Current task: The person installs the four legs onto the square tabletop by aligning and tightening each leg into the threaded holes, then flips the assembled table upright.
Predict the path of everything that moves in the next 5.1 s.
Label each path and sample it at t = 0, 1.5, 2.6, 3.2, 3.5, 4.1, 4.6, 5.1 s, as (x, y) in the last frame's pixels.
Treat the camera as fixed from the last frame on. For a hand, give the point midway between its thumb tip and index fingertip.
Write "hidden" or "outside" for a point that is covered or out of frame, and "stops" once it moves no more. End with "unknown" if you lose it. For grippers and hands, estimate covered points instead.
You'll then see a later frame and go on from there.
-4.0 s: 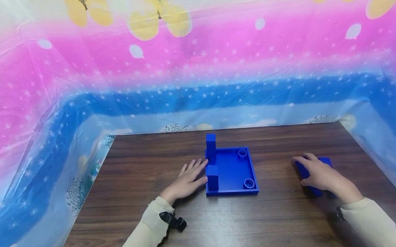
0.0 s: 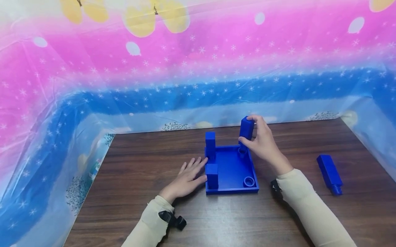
right hand: (238, 128) (238, 133) (242, 133) stops

